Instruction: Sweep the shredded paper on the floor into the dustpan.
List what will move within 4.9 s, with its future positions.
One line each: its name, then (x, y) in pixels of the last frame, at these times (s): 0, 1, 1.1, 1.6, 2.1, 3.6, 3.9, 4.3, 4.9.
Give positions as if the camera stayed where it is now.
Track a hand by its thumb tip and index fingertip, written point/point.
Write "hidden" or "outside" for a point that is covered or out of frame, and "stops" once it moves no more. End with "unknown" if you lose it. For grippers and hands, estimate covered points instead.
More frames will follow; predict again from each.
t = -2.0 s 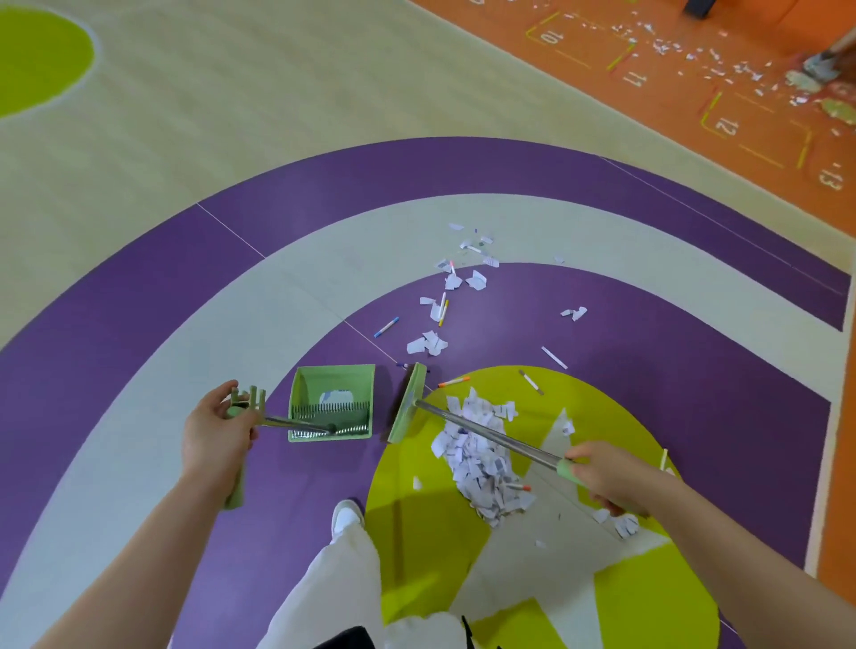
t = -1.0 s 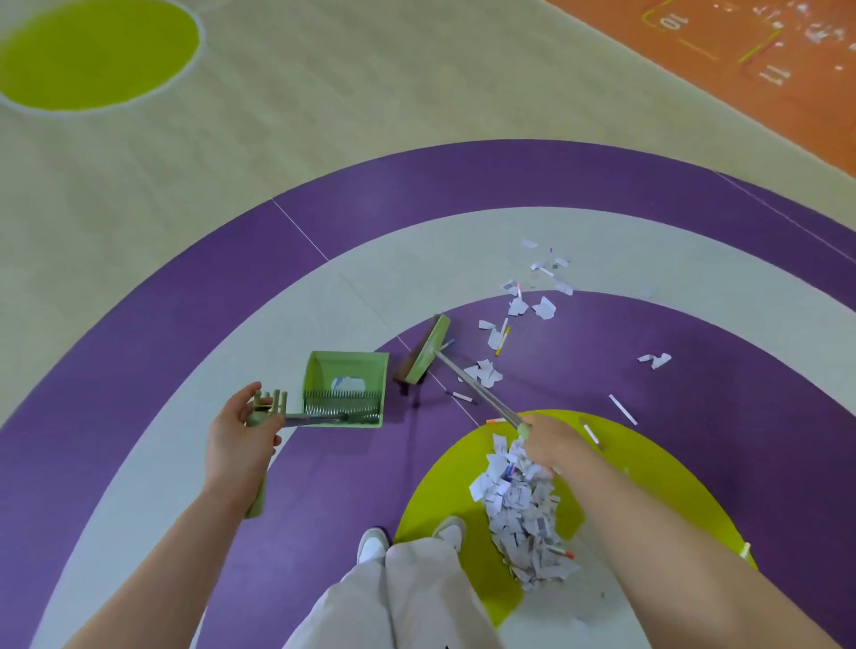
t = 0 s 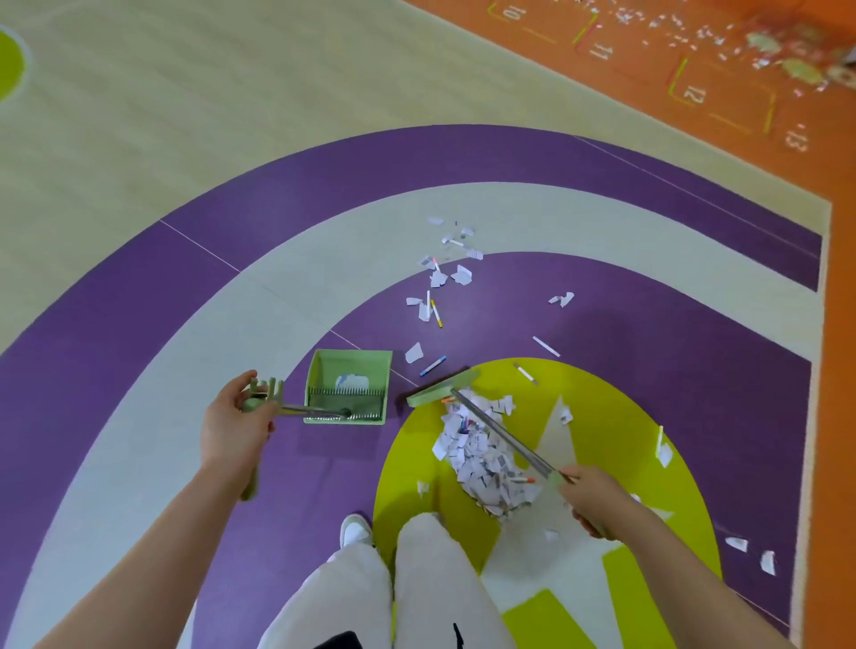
green broom with metal handle: (451, 389) (483, 473) (480, 468) (430, 382) (412, 312) (460, 148) (458, 114) (449, 87) (478, 123)
green long-handled dustpan: (346, 389) (378, 455) (379, 453) (356, 385) (323, 294) (382, 148) (391, 117) (396, 78) (413, 76)
left hand: (276, 404)/(257, 370) (312, 482)/(283, 445) (310, 477)/(279, 445) (286, 403)/(261, 373) (277, 299)/(266, 269) (337, 137)/(324, 119) (348, 106)/(336, 90) (364, 71)/(357, 58) (379, 62)/(372, 49)
right hand: (571, 487)/(555, 477) (660, 521)/(636, 497) (668, 510)/(632, 485) (586, 433)/(566, 418) (517, 370)/(512, 376) (529, 198)/(527, 200) (515, 154)/(515, 155) (495, 124)/(492, 132) (527, 153)/(524, 167)

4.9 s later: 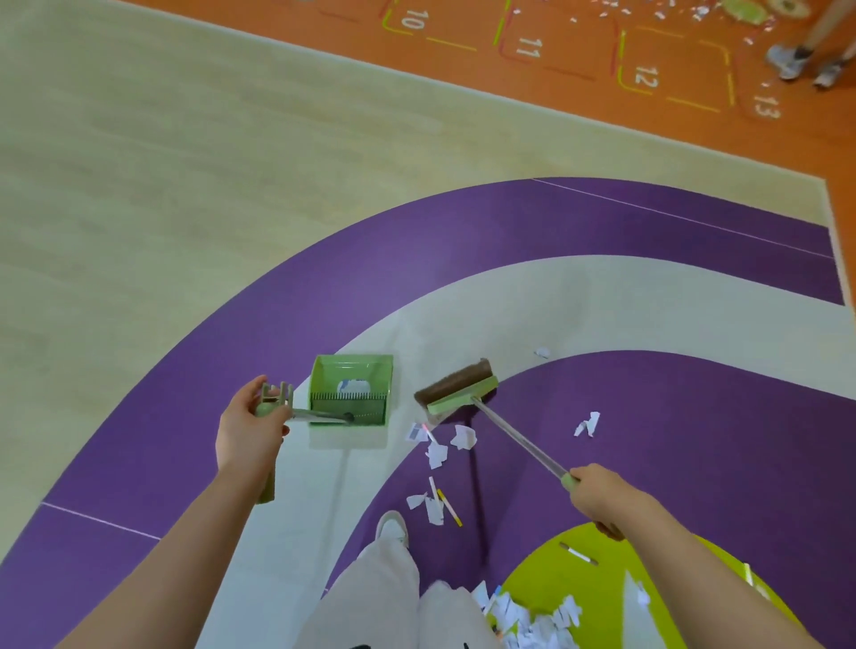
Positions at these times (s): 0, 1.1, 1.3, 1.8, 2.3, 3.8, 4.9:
green broom with metal handle: (469, 396) (474, 488) (488, 516) outside outside outside (557, 504)
green long-handled dustpan: (350, 393) (347, 511) (361, 543) outside outside outside (449, 488)
left hand: (286, 409)/(267, 376) (285, 564)/(266, 520) (289, 586)/(264, 542) outside/(262, 635) outside outside (382, 489)/(377, 444)
right hand: (574, 478)/(574, 494) (593, 627)/(577, 609) outside outside outside outside outside/(693, 636)

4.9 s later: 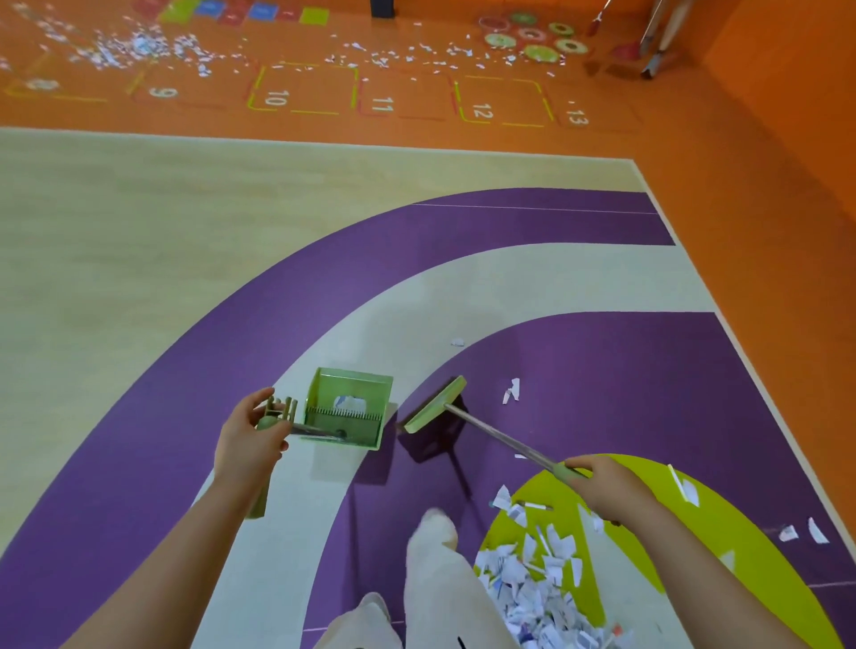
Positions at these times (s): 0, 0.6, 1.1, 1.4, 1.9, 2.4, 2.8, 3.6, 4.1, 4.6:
green broom with metal handle: (443, 405) (472, 286) (530, 327) (552, 380) (524, 359) (464, 443) (541, 502) (608, 455) (566, 386) (602, 431)
green long-handled dustpan: (346, 411) (399, 313) (437, 286) (454, 284) (463, 301) (484, 343) (513, 416) (569, 385) (572, 322) (603, 355)
left hand: (286, 424)/(275, 391) (348, 319)/(334, 297) (401, 279)/(395, 260) (411, 268)/(411, 248) (419, 269)/(421, 248) (444, 319)/(443, 293) (463, 370)/(460, 336) (534, 342)/(532, 313) (552, 294)/(558, 274) (578, 313)/(591, 297)
right hand: (557, 465)/(561, 463) (552, 341)/(541, 342) (602, 409)/(594, 403) (607, 486)/(600, 487) (589, 505)/(585, 501) (584, 607)/(560, 572) outside outside/(710, 638) (619, 515)/(603, 491) (630, 576)/(622, 551)

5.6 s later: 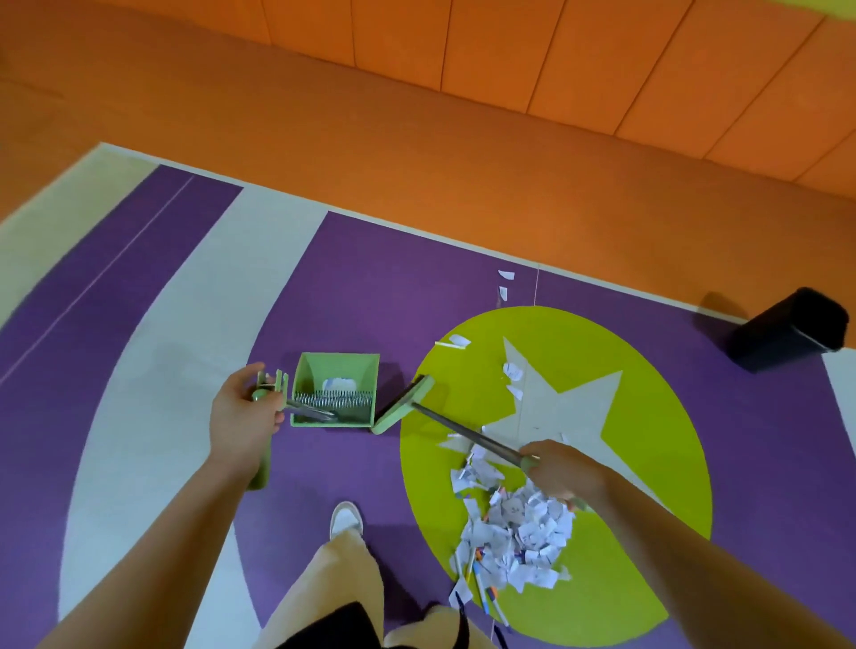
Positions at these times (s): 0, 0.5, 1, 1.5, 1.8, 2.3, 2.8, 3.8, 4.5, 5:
green broom with metal handle: (411, 404) (404, 309) (470, 316) (508, 283) (518, 229) (517, 160) (515, 183) (534, 188) (544, 286) (537, 375)
green long-handled dustpan: (334, 393) (316, 319) (379, 289) (447, 251) (452, 218) (461, 181) (466, 172) (471, 181) (493, 210) (511, 270)
left hand: (280, 395)/(267, 365) (262, 323)/(253, 299) (329, 286)/(322, 264) (400, 237)/(394, 218) (413, 209)/(410, 192) (432, 177)/(434, 164) (439, 166)/(441, 155) (461, 160)/(465, 149) (486, 193)/(496, 179) (489, 226)/(497, 209)
right hand: (536, 464)/(523, 465) (474, 375)/(470, 366) (537, 393)/(536, 394) (597, 354)/(588, 355) (583, 298)/(578, 300) (553, 213)/(552, 218) (547, 238)/(544, 232) (570, 239)/(563, 246) (539, 378)/(542, 366) (513, 517)/(524, 486)

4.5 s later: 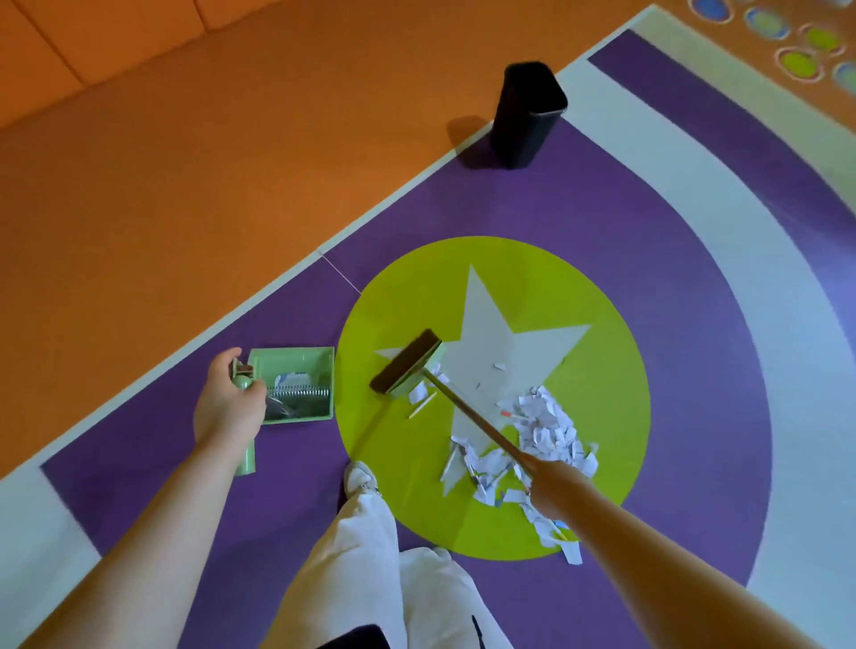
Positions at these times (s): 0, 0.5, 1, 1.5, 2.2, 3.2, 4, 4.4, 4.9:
green broom with metal handle: (419, 367) (527, 471) (566, 469) (560, 399) (630, 429) (750, 648) (686, 557) (684, 616) outside
green long-handled dustpan: (292, 387) (399, 428) (484, 419) (482, 386) (525, 377) (562, 439) (525, 406) (525, 415) (522, 458)
pile of shredded white paper: (538, 444) (538, 444) (538, 444) (538, 444) (538, 444) (538, 444) (562, 465) (550, 474) (550, 474)
left hand: (258, 383)/(242, 349) (325, 429)/(301, 394) (397, 418)/(375, 377) (419, 393)/(411, 356) (484, 355)/(488, 321) (514, 391)/(522, 359) (491, 372)/(495, 336) (498, 375)/(505, 341) (475, 406)/(489, 372)
right hand: (542, 486)/(515, 451) outside/(647, 596) outside/(683, 641) (653, 564)/(628, 517) outside/(707, 637) outside outside outside outside

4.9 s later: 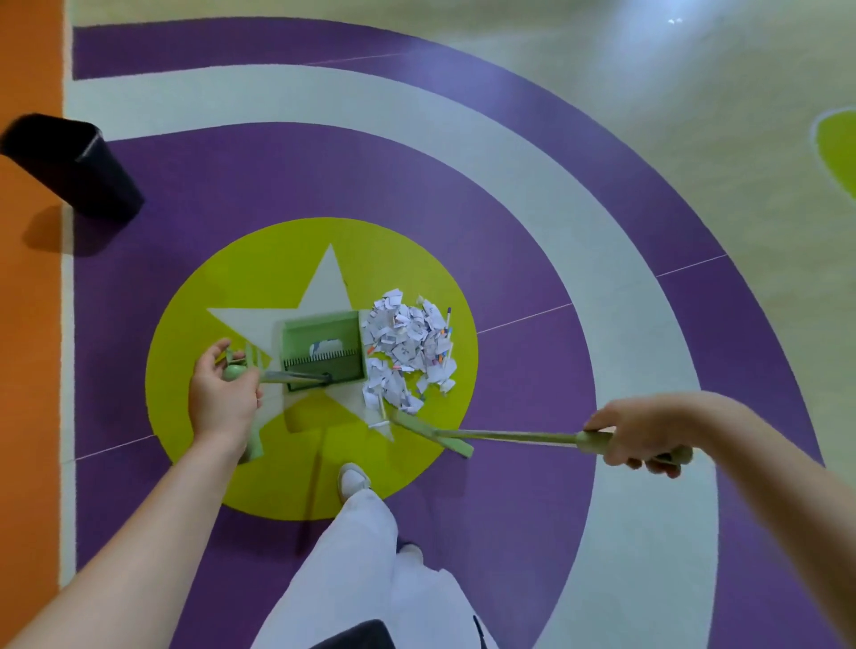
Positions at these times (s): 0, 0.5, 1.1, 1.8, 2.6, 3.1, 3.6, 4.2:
green broom with metal handle: (439, 434) (364, 448) (348, 356) (373, 308) (437, 313) (421, 314) (386, 311) (326, 319)
green long-handled dustpan: (322, 353) (294, 356) (252, 345) (267, 369) (284, 361) (285, 353) (278, 344) (275, 351)
pile of shredded white paper: (408, 345) (408, 345) (386, 327) (367, 318) (367, 318) (365, 303) (350, 303) (300, 299)
left hand: (251, 369)/(231, 340) (229, 385)/(206, 356) (194, 363)/(173, 336) (200, 366)/(201, 341) (217, 343)/(229, 323) (232, 342)/(234, 327) (232, 329)/(228, 320) (239, 331)/(232, 318)
right hand: (617, 454)/(605, 454) (487, 388)/(487, 388) (461, 301)/(464, 304) (551, 309)/(543, 310) (501, 352)/(502, 364) (472, 383)/(474, 392) (410, 401)/(408, 402) (364, 416)/(356, 412)

